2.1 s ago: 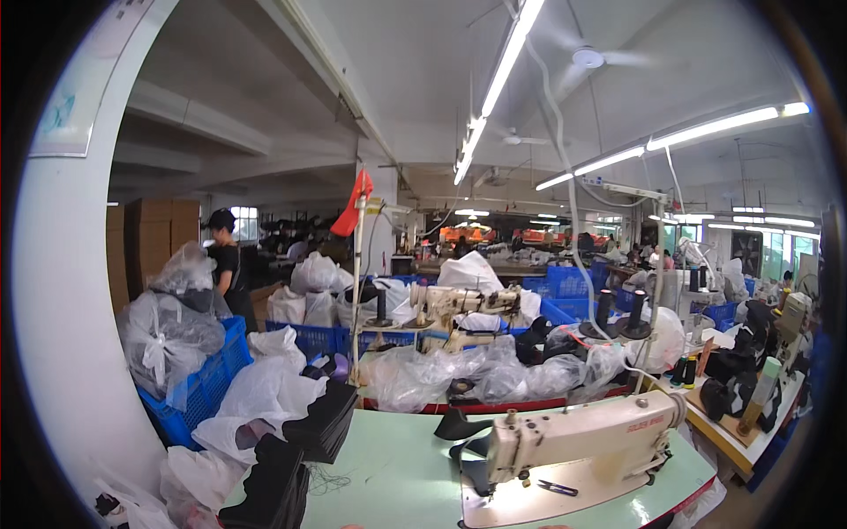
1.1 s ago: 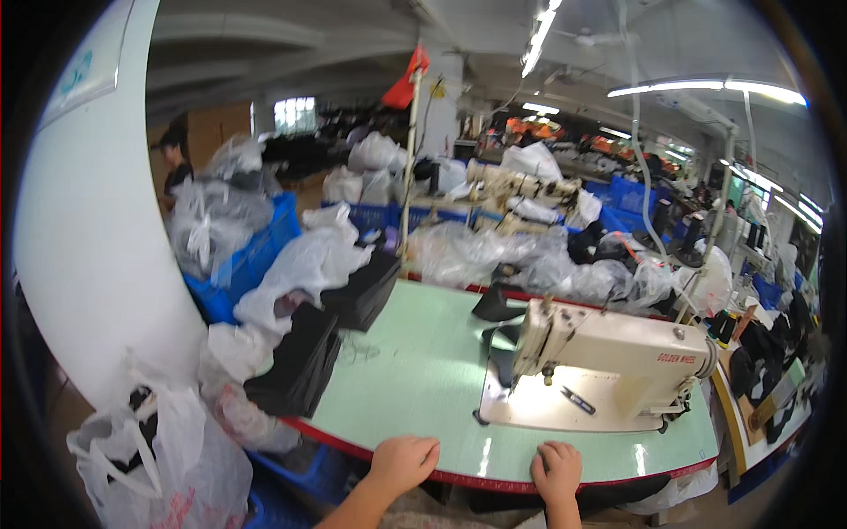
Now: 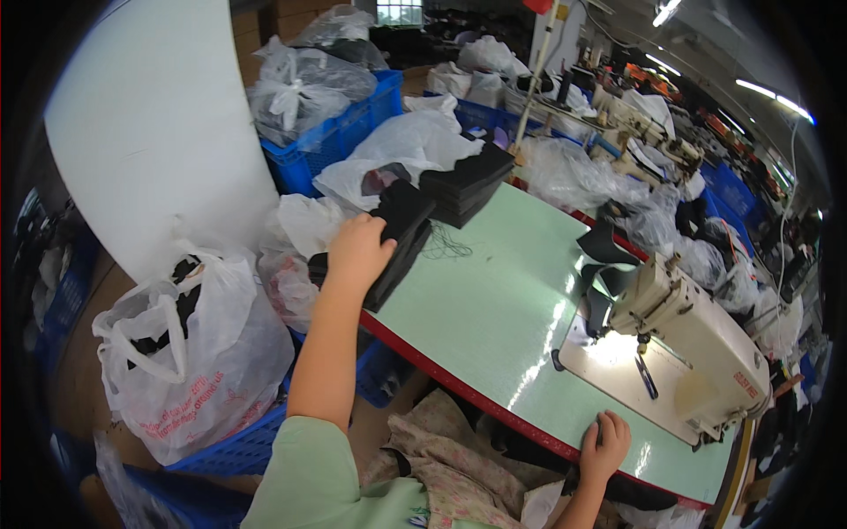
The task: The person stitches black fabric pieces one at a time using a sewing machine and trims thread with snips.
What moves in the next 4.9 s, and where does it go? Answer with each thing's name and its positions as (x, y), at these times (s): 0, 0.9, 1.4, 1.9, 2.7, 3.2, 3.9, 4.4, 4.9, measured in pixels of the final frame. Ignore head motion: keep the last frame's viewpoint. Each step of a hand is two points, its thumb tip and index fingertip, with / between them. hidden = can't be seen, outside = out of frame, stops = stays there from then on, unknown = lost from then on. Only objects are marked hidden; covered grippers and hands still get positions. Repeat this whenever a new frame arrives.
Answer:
black scalloped fabric piece: (388, 227) (364, 242) (387, 215) (371, 150) (483, 324) (481, 325) (511, 331) stops
left hand: (389, 244)/(380, 227) (410, 238)/(406, 238) (387, 236)/(383, 237) (344, 185)/(344, 171) (518, 362)/(520, 331) (513, 371)/(517, 343) (500, 354)/(507, 328) (499, 357)/(509, 330) (506, 369)/(513, 340)

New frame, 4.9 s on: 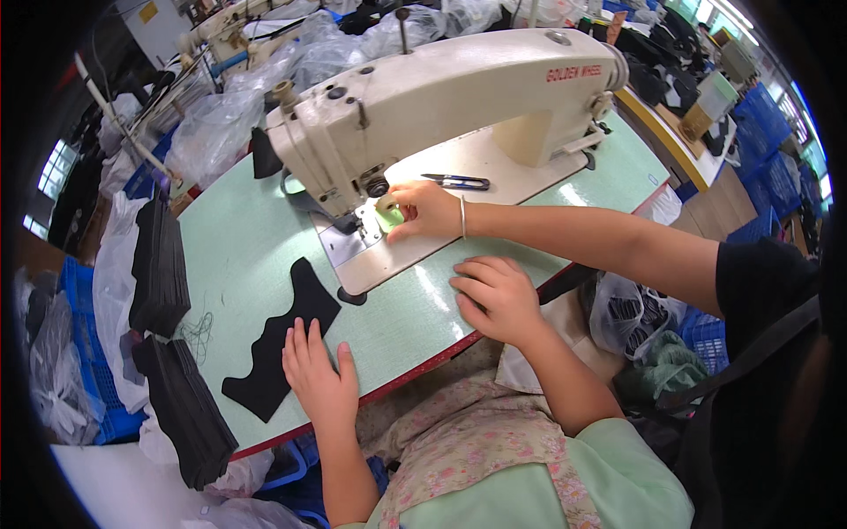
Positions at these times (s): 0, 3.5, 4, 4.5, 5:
black scalloped fabric piece: (281, 341) hidden (278, 342) (290, 337) (314, 324)
right hand: (462, 299)/(458, 285) (468, 296)/(462, 282) (468, 297)/(462, 281) (460, 295)/(455, 278) (397, 305)/(385, 280)

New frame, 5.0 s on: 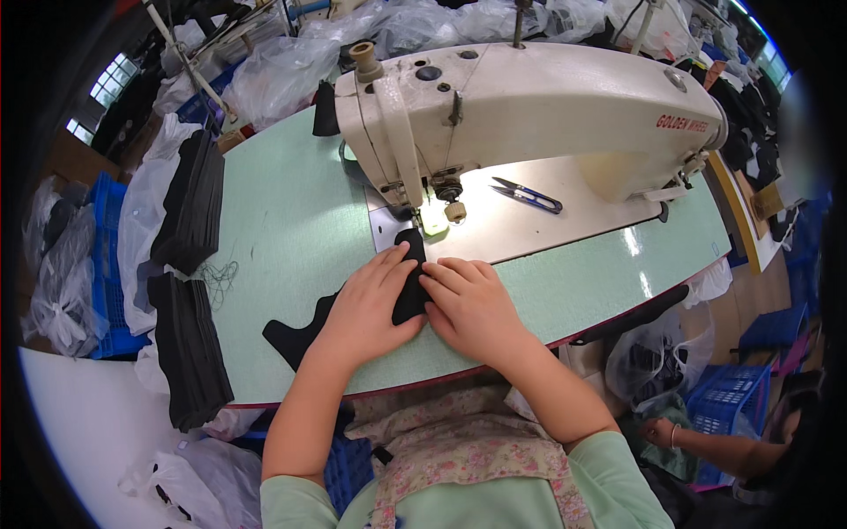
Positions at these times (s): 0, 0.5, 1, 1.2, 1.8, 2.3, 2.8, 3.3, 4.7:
black scalloped fabric piece: (341, 304) (335, 297) (342, 296) (343, 295) (333, 271) (325, 237) (332, 221) (300, 226) (292, 231)
left hand: (414, 316)/(412, 265) (418, 300)/(413, 246) (423, 301)/(415, 268) (424, 301)/(416, 265) (414, 270)/(408, 238) (404, 232)/(397, 210) (350, 235)/(333, 207) (271, 249)/(242, 249) (257, 250)/(243, 269)
right hand: (432, 307)/(427, 278) (435, 296)/(428, 263) (446, 312)/(438, 292) (447, 312)/(439, 293) (450, 313)/(441, 294) (447, 315)/(440, 296) (446, 316)/(438, 298) (434, 324)/(433, 311) (434, 335)/(432, 320)

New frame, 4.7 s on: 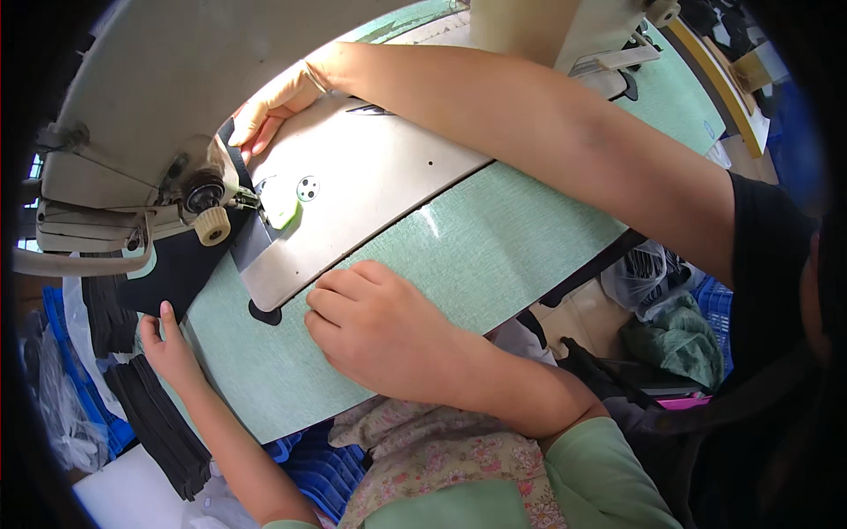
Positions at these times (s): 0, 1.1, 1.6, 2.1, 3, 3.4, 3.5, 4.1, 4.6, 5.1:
black scalloped fabric piece: (189, 262) (167, 260) (82, 422) (132, 348) (133, 319) (125, 328) (141, 313) (148, 280) (155, 223) (83, 257)
left hand: (163, 302)/(163, 324) (167, 305)/(158, 308) (273, 349)/(245, 339) (291, 312)/(283, 269) (291, 286)/(278, 243) (311, 282)/(280, 244) (313, 281)/(278, 244) (286, 237)/(263, 205) (271, 204)/(255, 184) (136, 330)/(117, 324)
right hand: (340, 345)/(330, 328) (336, 327)/(322, 310) (290, 341)/(260, 316) (330, 312)/(298, 285) (331, 293)/(302, 259) (342, 304)/(317, 283) (347, 309)/(325, 293) (343, 319)/(326, 305) (343, 316)/(327, 306) (351, 312)/(334, 304)

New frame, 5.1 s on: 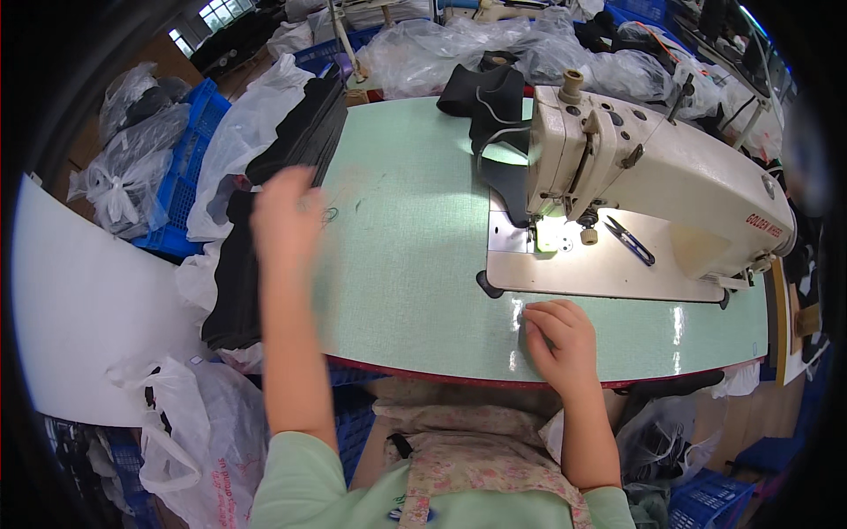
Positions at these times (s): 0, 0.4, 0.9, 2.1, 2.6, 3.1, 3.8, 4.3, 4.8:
black scalloped fabric piece: (238, 271) (219, 261) (265, 146) (437, 277) (440, 272) (431, 238) (439, 209) (406, 201) (513, 237)
left hand: (319, 203)/(303, 182) (202, 234)/(198, 228) (217, 197)/(216, 177) (499, 286)/(513, 244) (503, 286)/(504, 250) (500, 245)/(502, 215) (469, 208)/(463, 195) (350, 211)/(334, 198) (475, 289)/(483, 259)
right hand: (529, 328)/(526, 316) (523, 325)/(520, 314) (520, 324)/(518, 312) (514, 306)/(523, 275) (521, 322)/(522, 303) (521, 323)/(520, 307) (516, 321)/(517, 306) (497, 326)/(503, 306) (498, 314)/(491, 289)

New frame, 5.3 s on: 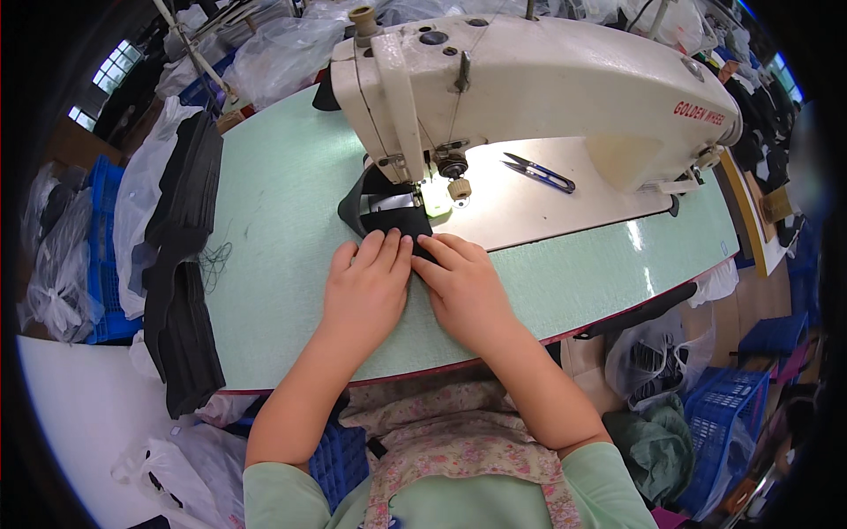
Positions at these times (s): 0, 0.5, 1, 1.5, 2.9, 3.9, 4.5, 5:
black scalloped fabric piece: (377, 216) (379, 219) (380, 206) (366, 167) (364, 154) stops
black scalloped fabric piece: hidden hidden hidden hidden (172, 251) (339, 313) (329, 295) (332, 284)
left hand: (399, 275)/(404, 240) (419, 272)/(406, 234) (413, 243)/(400, 210) (402, 203)/(393, 186) (165, 291)/(158, 273) (412, 295)/(418, 250) (412, 280)/(414, 230) (411, 269)/(412, 227)
right hand: (431, 282)/(416, 257) (447, 294)/(441, 267) (445, 296)/(439, 280) (443, 298)/(436, 282) (446, 293)/(437, 279) (439, 307)/(431, 284) (430, 304)/(426, 273) (434, 294)/(431, 258)

